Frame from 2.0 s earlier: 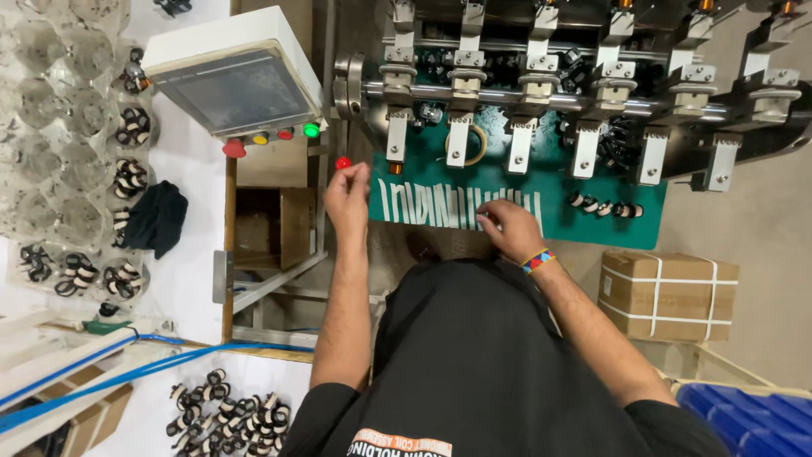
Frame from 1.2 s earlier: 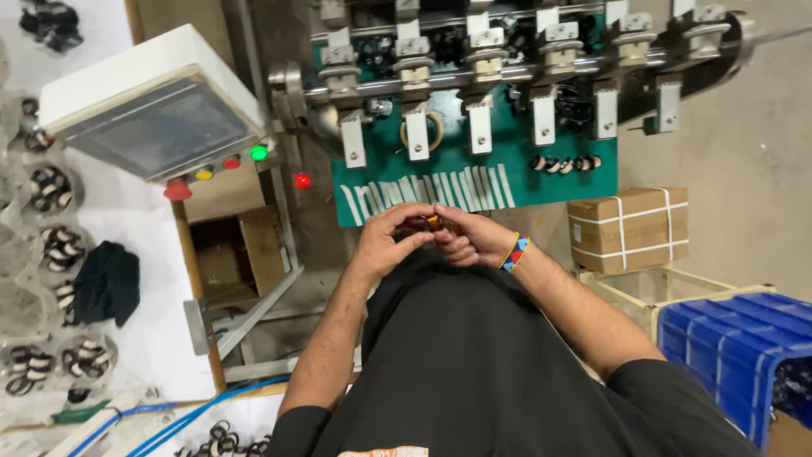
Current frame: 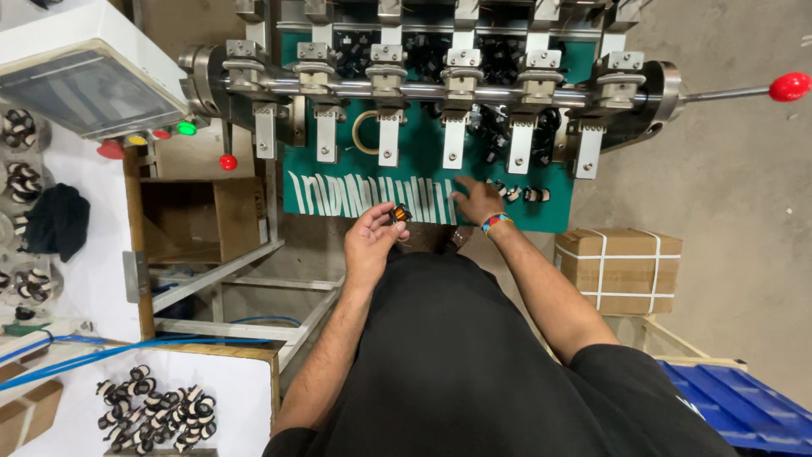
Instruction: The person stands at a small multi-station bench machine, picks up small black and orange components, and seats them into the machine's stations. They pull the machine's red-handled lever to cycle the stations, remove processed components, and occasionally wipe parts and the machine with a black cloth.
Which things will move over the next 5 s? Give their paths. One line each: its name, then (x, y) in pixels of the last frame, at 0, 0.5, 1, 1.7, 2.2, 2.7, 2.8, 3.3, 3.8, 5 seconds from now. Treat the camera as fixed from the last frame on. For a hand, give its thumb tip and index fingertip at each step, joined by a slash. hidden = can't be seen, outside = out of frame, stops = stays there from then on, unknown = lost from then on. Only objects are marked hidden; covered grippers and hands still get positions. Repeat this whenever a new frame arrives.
copper-wound black bobbin: (400, 215) (375, 212) (350, 210) (375, 230) (448, 239) (486, 245) (485, 243) (505, 205) stops
white tape strip: (450, 202) (392, 244) (382, 229) (394, 228) (448, 237) (479, 245) (479, 243) hidden hidden hidden
bunch of empty black bobbins: outside outside outside outside outside outside outside outside outside (87, 16)
left hand: (400, 225)/(393, 204) (374, 225)/(372, 197) (356, 220)/(360, 198) (371, 240)/(381, 221) (449, 248)/(454, 225) (484, 242)/(484, 243) (483, 242)/(482, 243) (385, 207)/(384, 205) (23, 116)/(8, 110) outside
right hand: (451, 194)/(455, 178) (388, 236)/(388, 222) (369, 251)/(371, 252) (391, 231)/(395, 213) (461, 235)/(464, 233) (499, 248)/(496, 231) (498, 250)/(496, 234) (504, 204)/(512, 196) (409, 236)/(415, 218) (348, 263)/(358, 261)

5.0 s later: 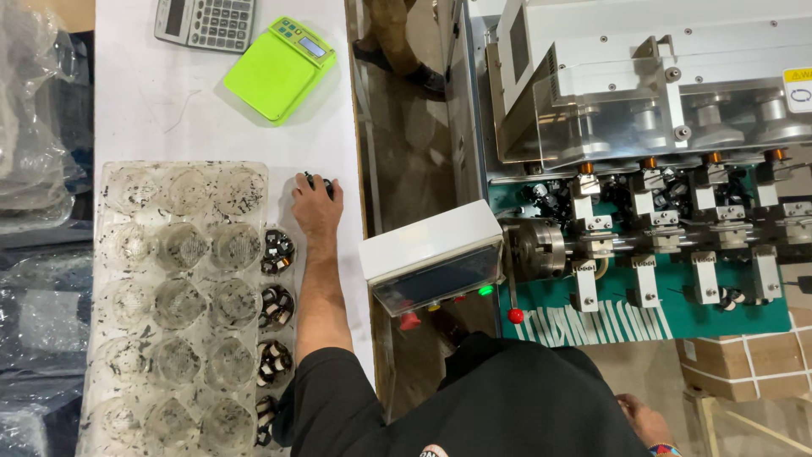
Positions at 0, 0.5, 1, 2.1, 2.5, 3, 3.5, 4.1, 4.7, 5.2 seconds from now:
bunch of empty black bobbins: (317, 187) (304, 268) (509, 409) (792, 365) (785, 361) (750, 352) (755, 344) (709, 347) (701, 355) (664, 366)
empty black bobbin: hidden hidden hidden hidden hidden hidden hidden hidden outside (778, 315)
left hand: (336, 178)/(316, 176) (269, 275)/(295, 249) (521, 419)/(528, 397) outside outside outside/(797, 329) (810, 322)/(799, 323) (756, 333)/(741, 319) (757, 328)/(729, 318) (707, 350)/(685, 331)
right hand: (608, 390)/(608, 385) (608, 382)/(605, 374) (604, 374)/(579, 364) outside outside outside outside (791, 316)/(780, 305) (784, 353)/(760, 336) (732, 319)/(730, 310)

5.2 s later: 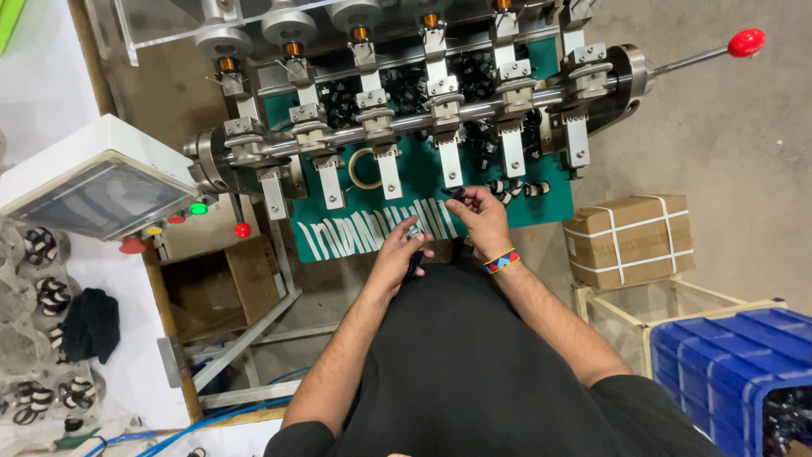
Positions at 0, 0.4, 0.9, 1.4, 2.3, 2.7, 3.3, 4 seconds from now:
bunch of empty black bobbins: (415, 255) (392, 232) (378, 232) (359, 261) hidden hidden hidden hidden
empty black bobbin: (457, 194) (464, 193) (483, 190) stops
empty black bobbin: hidden hidden (413, 222) (417, 204) (426, 199) stops
empty black bobbin: hidden hidden hidden hidden (341, 246) (335, 247) (320, 227) (309, 222)
left hand: (418, 236)/(416, 220) (405, 236)/(404, 216) (392, 234)/(386, 220) (352, 240)/(368, 238) (339, 249)/(336, 233) (330, 257)/(325, 240) (290, 248)/(290, 233) (321, 252)/(324, 251)
right hand: (450, 203)/(456, 195) (448, 202)/(458, 196) (408, 228)/(403, 228) (407, 208)/(404, 205) (356, 224)/(353, 221) (350, 216)/(342, 220) (309, 228)/(307, 229) (312, 244)/(313, 231)

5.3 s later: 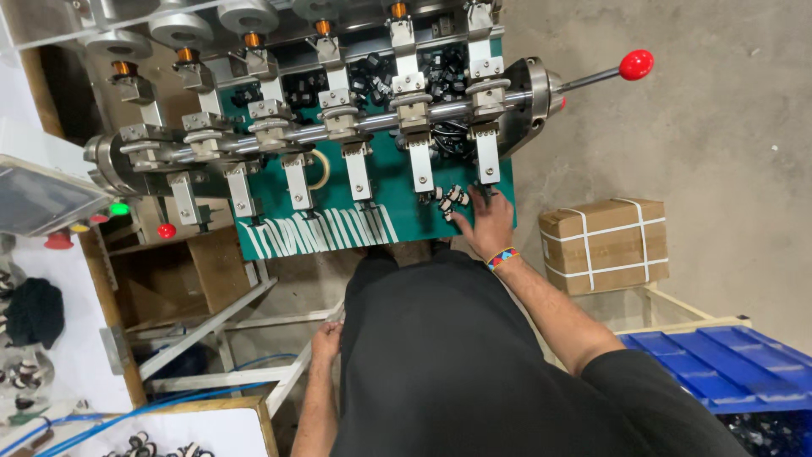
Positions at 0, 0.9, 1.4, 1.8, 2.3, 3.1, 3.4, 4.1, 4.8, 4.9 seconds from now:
bunch of taped black coils: (457, 199) (449, 187) (449, 178) (423, 204) (267, 339) (233, 430) (233, 430) hidden hidden hidden
black cloth: (34, 312) (34, 312) (34, 312) (34, 312) (34, 312) (34, 312) (34, 312) (239, 334) (271, 285) (295, 268)
left hand: (347, 309)/(348, 316) (344, 319)/(344, 327) (339, 319)/(337, 328) (323, 339)/(322, 344) (281, 415)/(284, 411) (169, 411)/(171, 403) (53, 339)/outside (206, 359)/(207, 345) (261, 316)/(252, 321) (317, 312)/(304, 315)
right hand: (452, 214)/(470, 185) (441, 207)/(440, 182) (438, 197)/(438, 178) (391, 206)/(397, 207) (234, 390)/(234, 374) (204, 388)/(175, 378) (352, 337)/(360, 314) (249, 331)/(246, 308) (287, 298)/(286, 280) (308, 301)/(298, 281)

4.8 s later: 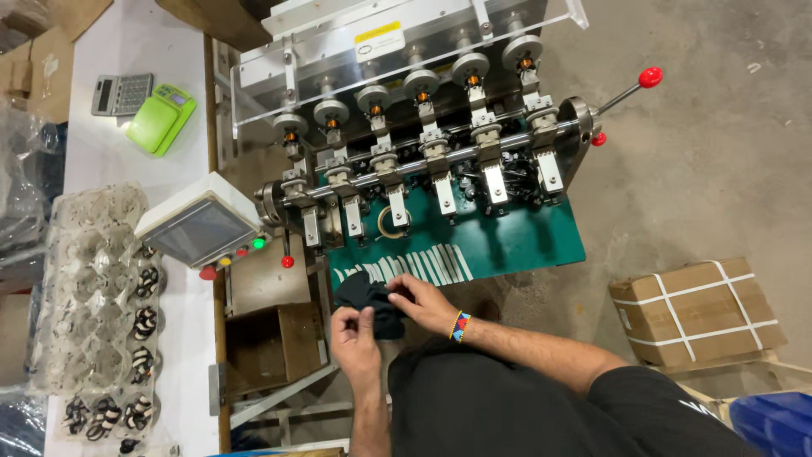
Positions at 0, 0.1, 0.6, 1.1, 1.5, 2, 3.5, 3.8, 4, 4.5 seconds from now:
black cloth: (372, 303) (393, 289) (457, 265) (421, 260) (437, 254) (466, 252) (431, 268) (418, 276) (445, 262) (448, 281)
left hand: (373, 309)/(365, 315) (422, 307)/(410, 310) (484, 350)/(489, 326) (387, 266)/(410, 226) (435, 287)/(438, 235) (457, 277)/(472, 267) (406, 246)/(416, 269) (384, 249)/(410, 255) (448, 265)/(439, 249) (419, 263)/(440, 270)
right hand: (392, 300)/(391, 287) (408, 310)/(399, 292) (437, 274)/(428, 245) (408, 297)/(407, 251) (442, 265)/(435, 249) (448, 257)/(443, 234) (430, 274)/(403, 288) (433, 286)/(423, 270) (444, 271)/(437, 257) (437, 289)/(433, 293)

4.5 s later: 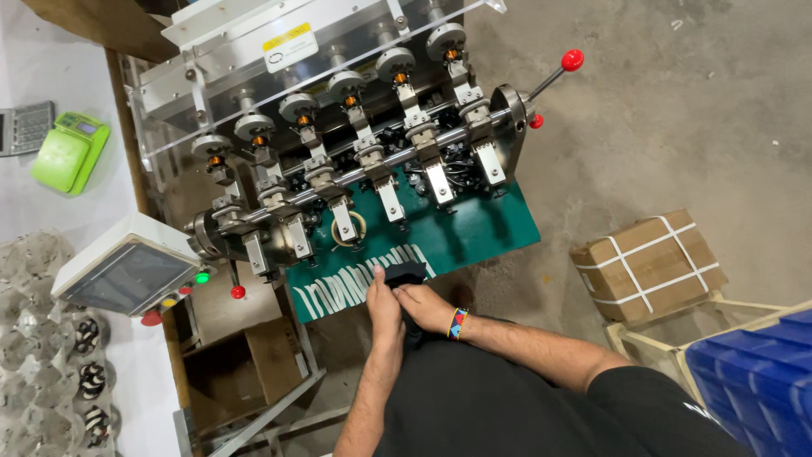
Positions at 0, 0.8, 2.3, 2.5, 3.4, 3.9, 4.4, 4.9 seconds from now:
black cloth: (406, 286) (504, 228) (474, 256) (433, 281) outside outside stops
roll of masking tape: (348, 228) (348, 228) (348, 228) (348, 228) (348, 228) (365, 247) (465, 300) (481, 286)
left hand: (375, 270)/(398, 273) (394, 303)/(409, 301) (374, 331)/(368, 322) (392, 298)/(382, 283) (163, 421)/(145, 433) (335, 290)/(320, 274) (459, 287)/(446, 280) (463, 236)/(457, 230)
right hand: (397, 294)/(395, 297) (503, 217)/(512, 204) (474, 249)/(467, 231) (427, 264)/(423, 260) (385, 271)/(376, 263) (348, 268)/(342, 256) (463, 300)/(464, 296) (476, 261)/(470, 276)

